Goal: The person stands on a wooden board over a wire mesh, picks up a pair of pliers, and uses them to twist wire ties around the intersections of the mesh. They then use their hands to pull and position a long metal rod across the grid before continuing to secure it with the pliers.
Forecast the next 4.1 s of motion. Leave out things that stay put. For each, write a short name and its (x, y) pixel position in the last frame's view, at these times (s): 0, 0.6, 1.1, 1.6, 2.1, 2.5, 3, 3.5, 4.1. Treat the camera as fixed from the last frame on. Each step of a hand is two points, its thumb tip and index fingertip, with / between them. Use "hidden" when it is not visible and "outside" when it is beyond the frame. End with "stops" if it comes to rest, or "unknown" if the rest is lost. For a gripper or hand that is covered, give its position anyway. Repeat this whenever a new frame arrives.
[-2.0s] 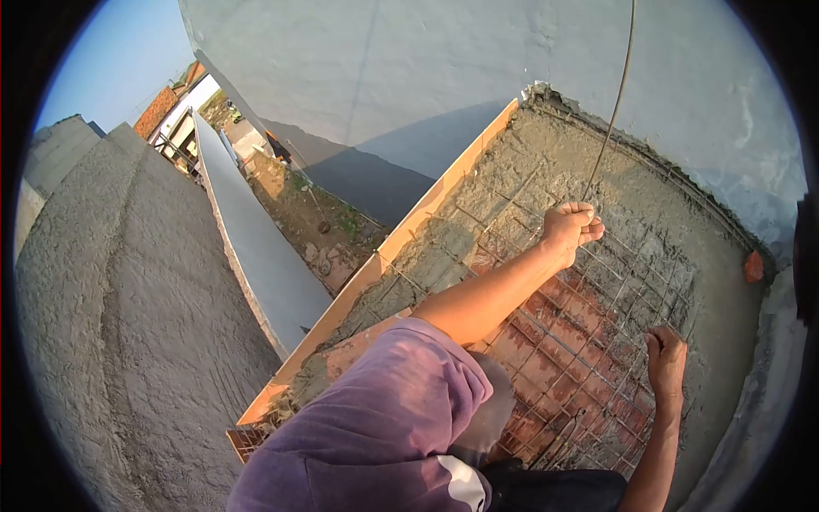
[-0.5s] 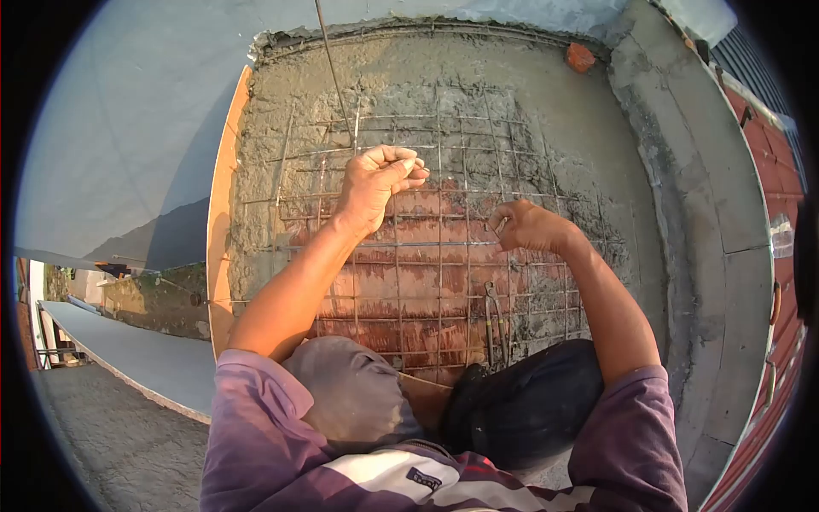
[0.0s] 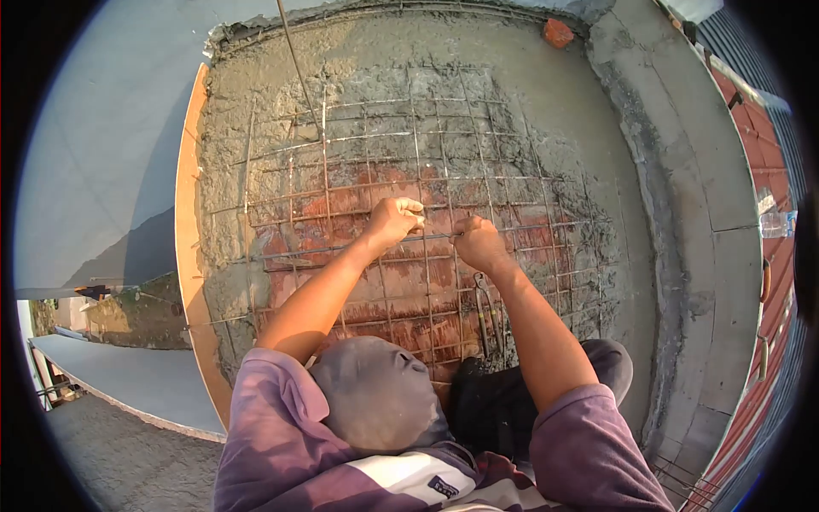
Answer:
metal pliers: (485, 311) (485, 311) (485, 311) (485, 311) (481, 308) (479, 311) (456, 225) (456, 232) (468, 266)
thin tie wire: (438, 223) (421, 242) (425, 244) (426, 236) (422, 234) (420, 224) hidden hidden hidden
left hand: (420, 217)/(420, 210) (417, 231)/(415, 232) (421, 243)/(424, 238) (424, 241)/(424, 237) (423, 240)/(421, 235) (433, 254)/(421, 221) (430, 252)/(423, 242) (439, 268)/(435, 265) (454, 260)/(453, 233)
right hand: (452, 237)/(454, 233) (428, 255)/(431, 257) (431, 252)/(433, 254) (439, 238)/(443, 234) (470, 316)/(490, 308) (475, 312)/(480, 301) (473, 231)/(473, 229) (468, 232)/(470, 227) (456, 264)/(467, 269)

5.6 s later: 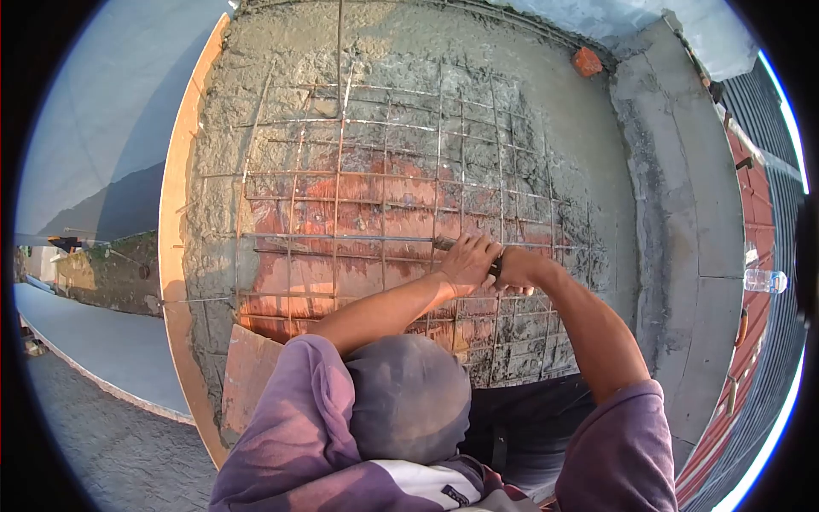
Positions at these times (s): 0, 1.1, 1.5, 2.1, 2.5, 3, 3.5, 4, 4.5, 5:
metal pliers: (481, 259) (448, 322) stops
thin tie wire: hidden (415, 321) (417, 298) (404, 280) (398, 260) (392, 260) (388, 266) (382, 262) (392, 258) (392, 263)
left hand: (486, 270)/(495, 250) (414, 342)/(416, 335) (402, 298)/(403, 301) (379, 286)/(380, 276) (366, 273)/(363, 263) (368, 277)/(364, 264) (378, 259)/(378, 255) stops
right hand: (501, 278)/(505, 274) (479, 330)/(487, 317) (429, 302)/(427, 299) (428, 290)/(434, 287) (437, 256)/(438, 257) (423, 257)/(420, 254) (398, 280)/(392, 274) (386, 273)/(383, 271) (408, 258)/(412, 253) (445, 287)/(443, 276)

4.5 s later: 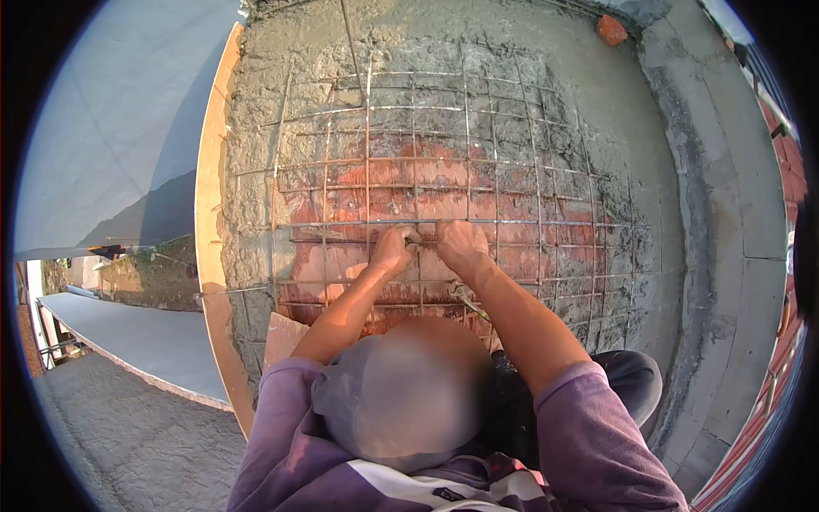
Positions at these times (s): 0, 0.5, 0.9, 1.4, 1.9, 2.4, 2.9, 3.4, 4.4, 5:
metal pliers: (473, 305) (473, 305) (474, 299) (486, 249) (440, 228) (463, 264) (460, 265) (464, 276) (474, 267) (468, 252)
thin tie wire: (426, 241) (426, 245) (417, 249) (427, 263) hidden hidden hidden hidden hidden hidden
left hand: (413, 247)/(416, 241) (416, 245)/(415, 241) (417, 250)/(411, 245) (429, 268)/(421, 248) (453, 287)/(453, 270) (446, 279)/(441, 256) (461, 264)/(467, 241) (460, 264)/(470, 243) (468, 265)/(479, 238) (466, 261)/(479, 232)
right hand: (441, 240)/(446, 235) (476, 268)/(474, 257) (483, 307)/(480, 277) (499, 267)/(504, 258) (463, 231)/(454, 212) (464, 280)/(468, 262) (474, 295)/(485, 286) (489, 265)/(494, 253) (483, 291)/(494, 287) (491, 242)/(492, 228)

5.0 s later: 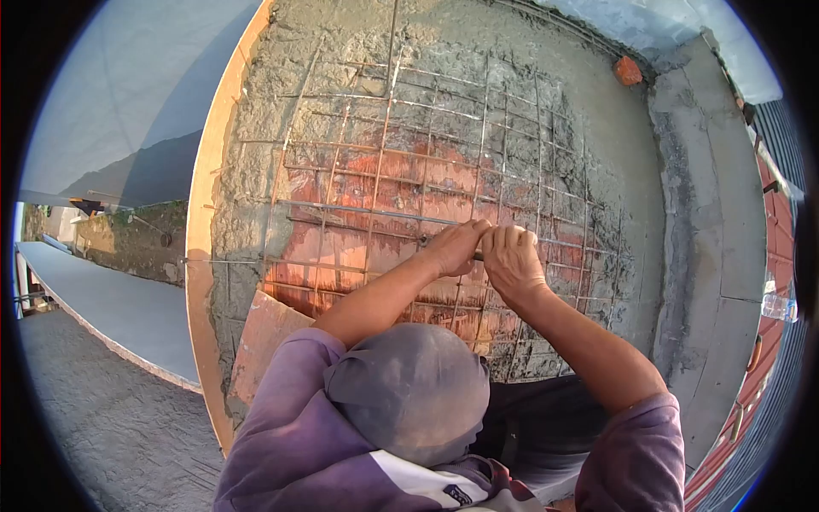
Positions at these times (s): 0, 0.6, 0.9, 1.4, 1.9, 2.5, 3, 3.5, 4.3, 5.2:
metal pliers: (475, 253) (478, 273) (489, 302) (498, 310) (498, 310) (498, 310) (498, 310) (498, 310) (498, 310) (517, 297)
thin tie wire: hidden hidden (472, 288) (561, 215) (525, 282) (499, 266) (511, 260) (496, 269) (503, 271) (480, 258)
left hand: (467, 263)/(484, 237) (470, 278)/(474, 262) (478, 299)/(473, 294) (554, 217)/(532, 230) (507, 256)/(509, 247) (481, 262)/(480, 249) (489, 260)/(492, 254) (498, 253)/(495, 252) (492, 257)/(494, 257) (475, 252)/(477, 252)
right hand: (499, 247)/(502, 234) (488, 293)/(499, 295) (515, 312)/(522, 301) (585, 233)/(581, 223) (541, 313)/(540, 306) (524, 285)/(525, 280) (530, 286)/(525, 276) (494, 301)/(493, 305) (525, 290)/(522, 291) (516, 326)/(515, 321)

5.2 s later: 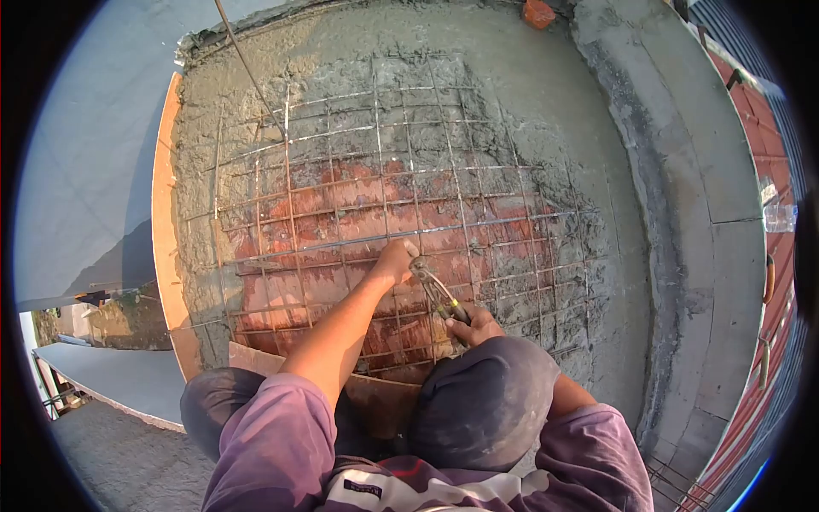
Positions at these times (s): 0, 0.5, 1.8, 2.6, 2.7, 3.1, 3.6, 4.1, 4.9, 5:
metal pliers: (443, 297) (457, 257) (459, 256) (462, 272) (457, 263) (460, 272) (461, 276) (451, 270) (461, 298) (464, 302)
left hand: (410, 257)/(414, 255) (451, 273)/(450, 266) (472, 270)/(474, 248) (473, 274)/(477, 255) (466, 273)/(475, 257) (475, 274)/(481, 252) (474, 270)/(484, 250) (471, 268)/(477, 252) (466, 293)/(467, 277) (465, 305)/(462, 290)
right hand: (449, 326)/(450, 321) (484, 263)/(473, 247) (478, 258)/(482, 248) (481, 283)/(492, 265) (484, 271)/(487, 247) (486, 273)/(493, 259) (488, 273)/(490, 259) (480, 261)/(487, 256) (475, 311)/(489, 311) (482, 316)/(496, 312)

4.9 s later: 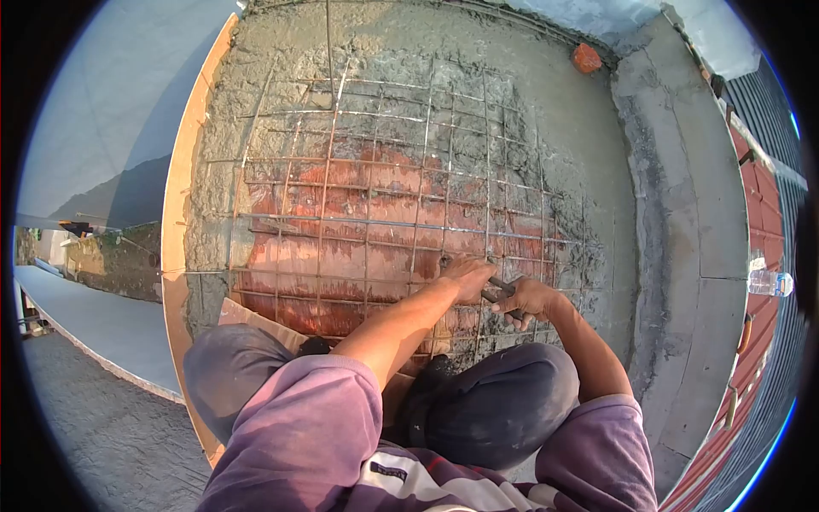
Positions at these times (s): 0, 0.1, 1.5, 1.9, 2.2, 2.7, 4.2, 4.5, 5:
metal pliers: (495, 291) (495, 296) (473, 309) stops
thin tie wire: hidden hidden (520, 274) (533, 262) (564, 181) (547, 178) (471, 228) (466, 228) (465, 220)
left hand: (480, 293)/(484, 279) (479, 304)/(477, 290) (503, 258)/(498, 257) (504, 241)/(501, 232) (556, 147)/(544, 134) (541, 122)/(538, 124) (446, 221)/(455, 219) (444, 217)/(450, 222) (441, 219)/(449, 218)
right hand: (493, 310)/(504, 312) (496, 317)/(507, 316) (541, 293)/(539, 302) (551, 278)/(550, 286) (577, 212)/(567, 217) (556, 229)/(560, 233) (481, 240)/(480, 235) (481, 236)/(481, 237) (481, 227)/(483, 229)

